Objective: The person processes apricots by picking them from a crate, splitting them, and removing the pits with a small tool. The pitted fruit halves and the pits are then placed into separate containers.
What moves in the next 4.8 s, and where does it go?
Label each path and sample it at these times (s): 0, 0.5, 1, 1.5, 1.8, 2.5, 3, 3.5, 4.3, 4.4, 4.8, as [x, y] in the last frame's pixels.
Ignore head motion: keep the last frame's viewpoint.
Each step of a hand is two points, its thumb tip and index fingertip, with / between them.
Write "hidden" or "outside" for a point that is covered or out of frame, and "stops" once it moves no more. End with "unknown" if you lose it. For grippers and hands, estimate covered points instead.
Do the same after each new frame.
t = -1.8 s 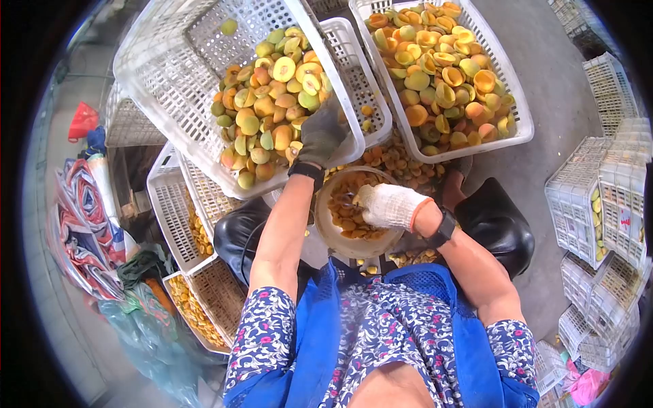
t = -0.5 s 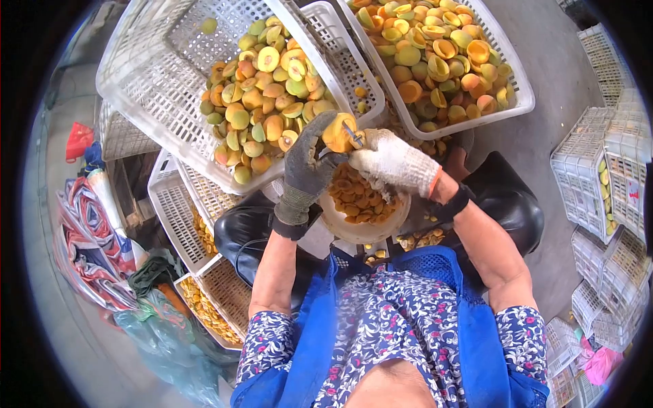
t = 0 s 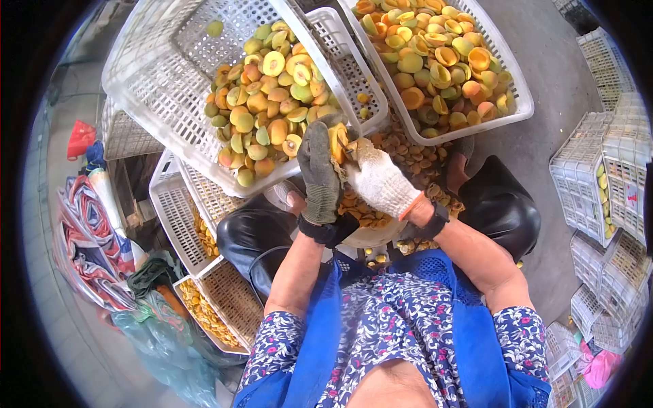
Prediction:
small metal pitting tool: [348, 149] [351, 158] [345, 174] [344, 199] [353, 194] [338, 147] [339, 155] [345, 166] [342, 170] [341, 173] [343, 206]
yellow-orange apricot half: [338, 142] [343, 151] [344, 160] [305, 177] [302, 32] hidden hidden hidden hidden hidden hidden
green-skinned apricot half: hidden hidden hidden hidden hidden [328, 134] [331, 149] [338, 159] [336, 168] [337, 170] [295, 177]
left hand: [319, 129]/[338, 119] [325, 137]/[335, 130] [349, 145]/[353, 149] [298, 157]/[308, 153] [294, 97]/[287, 81] [304, 131]/[314, 112] [314, 137]/[335, 127] [345, 151]/[338, 136] [302, 139]/[331, 153] [307, 141]/[333, 158] [271, 161]/[288, 164]
right hand: [354, 177]/[355, 170] [352, 180]/[353, 185] [351, 186]/[354, 183] [357, 212]/[357, 209] [369, 208]/[370, 205] [348, 170]/[347, 159] [358, 178]/[353, 172] [364, 184]/[362, 179] [343, 183]/[343, 177] [342, 186]/[339, 169] [357, 221]/[357, 216]

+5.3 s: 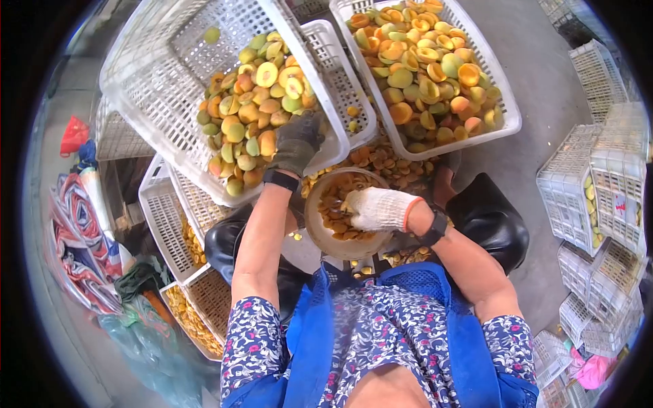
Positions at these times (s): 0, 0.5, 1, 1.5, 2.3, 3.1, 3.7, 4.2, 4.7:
small metal pitting tool: [341, 206] [346, 152] [341, 151] [338, 160] [340, 168] [350, 212] [346, 167] [338, 151] [337, 161]
orange apricot half: hidden [308, 143] [325, 144] [327, 154] [331, 163] [274, 162] hidden hidden hidden
yellow apricot half: hidden hidden hidden [304, 131] [304, 131] [304, 131] [317, 124] [322, 144] [327, 155]
left hand: [319, 130]/[319, 120] [286, 142]/[302, 126] [306, 148]/[317, 126] [307, 152]/[325, 135] [300, 145]/[334, 144] [246, 154]/[268, 147] [313, 130]/[304, 116] [327, 154]/[315, 130] [307, 154]/[324, 137]
right hand: [355, 220]/[354, 212] [348, 172]/[345, 165] [346, 178]/[346, 167] [349, 184]/[347, 177] [341, 188]/[343, 187] [355, 225]/[358, 218] [357, 182]/[356, 178] [353, 174]/[350, 171] [339, 184]/[339, 172]

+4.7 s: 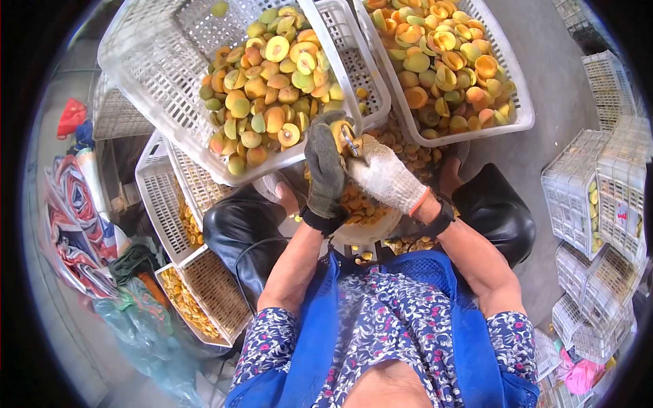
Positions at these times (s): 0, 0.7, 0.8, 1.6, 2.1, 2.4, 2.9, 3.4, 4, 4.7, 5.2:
small metal pitting tool: [351, 142] [345, 159] [343, 164] [350, 193] [348, 174] [348, 130] [343, 137] [343, 148] [342, 167] [359, 183] [349, 158]
yellow apricot half: [342, 135] [337, 153] [336, 156] [289, 120] hidden hidden hidden hidden hidden hidden hidden
large orange apricot half: hidden hidden hidden hidden hidden [287, 119] [327, 129] [331, 136] [333, 159] [389, 29] hidden
yellow apricot half: [289, 135] [289, 135] [289, 135] [289, 135] [289, 135] [289, 135] [289, 135] [289, 135] [289, 135] [289, 135] [301, 128]
left hand: [321, 132]/[339, 115] [313, 126]/[340, 132] [327, 131]/[347, 138] [271, 129]/[267, 117] [274, 132]/[275, 105] [287, 136]/[284, 98] [325, 151]/[317, 105] [330, 152]/[326, 115] [321, 147]/[335, 138] [294, 84]/[307, 78] [292, 132]/[290, 122]
right hand: [352, 165]/[352, 153] [344, 179]/[345, 178] [341, 185]/[345, 187] [361, 206]/[363, 202] [357, 184]/[355, 176] [343, 157]/[347, 136] [350, 167]/[353, 159] [343, 169]/[343, 160] [346, 189]/[343, 189] [370, 198]/[369, 193] [379, 197]/[377, 195]

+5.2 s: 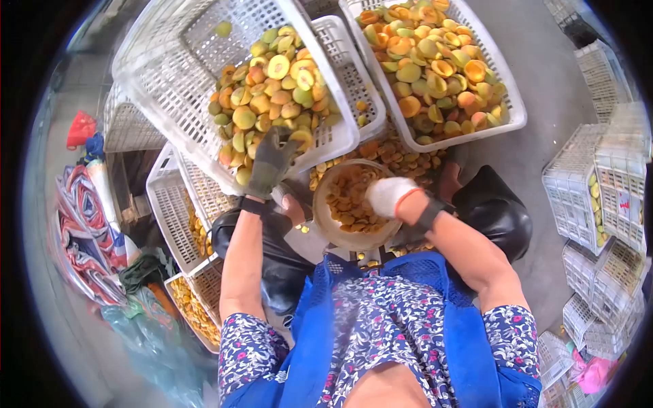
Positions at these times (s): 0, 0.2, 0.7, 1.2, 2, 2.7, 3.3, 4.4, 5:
small metal pitting tool: [345, 165] [340, 154] [347, 147] [337, 166] [350, 190] [334, 157] [340, 147] [338, 159] [333, 175]
yellow apricot half: [301, 140] [310, 135] [337, 135] [330, 157] [359, 60] hidden hidden hidden hidden
yellow-green apricot half: hidden hidden hidden hidden hidden [272, 129] [329, 137] [330, 150] [324, 170]
left hand: [293, 144]/[292, 135] [306, 138]/[306, 126] [331, 145]/[323, 128] [301, 131]/[328, 136] [292, 83]/[291, 65] [261, 129]/[275, 112] [307, 138]/[323, 120] [306, 143]/[328, 134] [303, 139]/[331, 155]
right hand: [376, 202]/[376, 201] [349, 180]/[341, 171] [359, 172]/[354, 166] [340, 183]/[343, 179] [360, 204]/[364, 196] [341, 181]/[336, 170] [354, 176]/[350, 169] [351, 184]/[350, 179] [337, 190]/[338, 185]

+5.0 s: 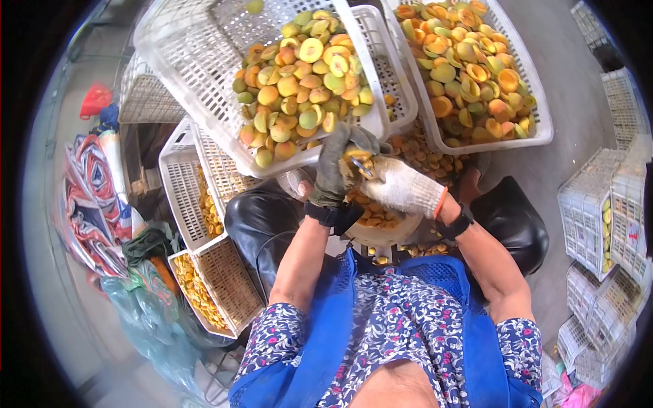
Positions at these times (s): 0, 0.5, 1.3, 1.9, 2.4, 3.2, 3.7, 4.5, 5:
small metal pitting tool: [362, 166] [376, 196] [363, 146] [374, 133] [379, 142] [359, 183] [380, 188] [360, 149] [365, 146]
yellow-green apricot half: [357, 160] [316, 156] hidden hidden hidden hidden hidden hidden hidden
orange apricot half: hidden hidden [290, 111] [364, 122] [372, 129] [352, 173] [380, 52] hidden hidden
yellow-orange apricot half: hidden hidden hidden hidden hidden hidden hidden [336, 140] [358, 141]
left hand: [339, 126]/[365, 145] [293, 139]/[317, 137] [276, 104]/[290, 98] [356, 129]/[353, 110] [360, 129]/[368, 113] [339, 134]/[356, 159] [305, 73]/[307, 63] [331, 153]/[332, 116] [342, 136]/[358, 118]
right hand: [365, 183]/[365, 178] [379, 209]/[379, 200] [369, 177]/[369, 167] [379, 163]/[377, 155] [376, 158]/[377, 150] [365, 197]/[360, 199] [394, 198]/[394, 196] [374, 172]/[368, 166] [379, 173]/[376, 168]

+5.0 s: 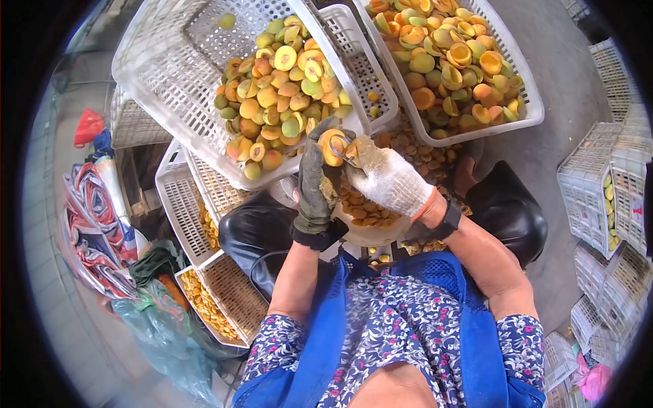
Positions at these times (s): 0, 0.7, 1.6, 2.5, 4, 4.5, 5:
small metal pitting tool: [343, 150] [356, 161] [354, 148] [365, 146] [363, 189] [350, 185] [343, 156]
yellow-orange apricot half: [333, 147] [346, 149] [346, 137] [348, 134] hidden hidden hidden
yellow apricot half: hidden hidden hidden hidden [246, 112] [267, 150] [326, 149]
left hand: [314, 144]/[332, 122] [339, 143]/[349, 132] [328, 128]/[349, 115] [332, 134]/[346, 112] [256, 129]/[247, 112] [265, 156]/[272, 137] [314, 155]/[322, 125]
right hand: [360, 176]/[357, 171] [358, 175]/[357, 166] [358, 167]/[359, 157] [363, 171]/[361, 175] [373, 200]/[374, 190] [360, 194]/[361, 187] [354, 182]/[348, 174]

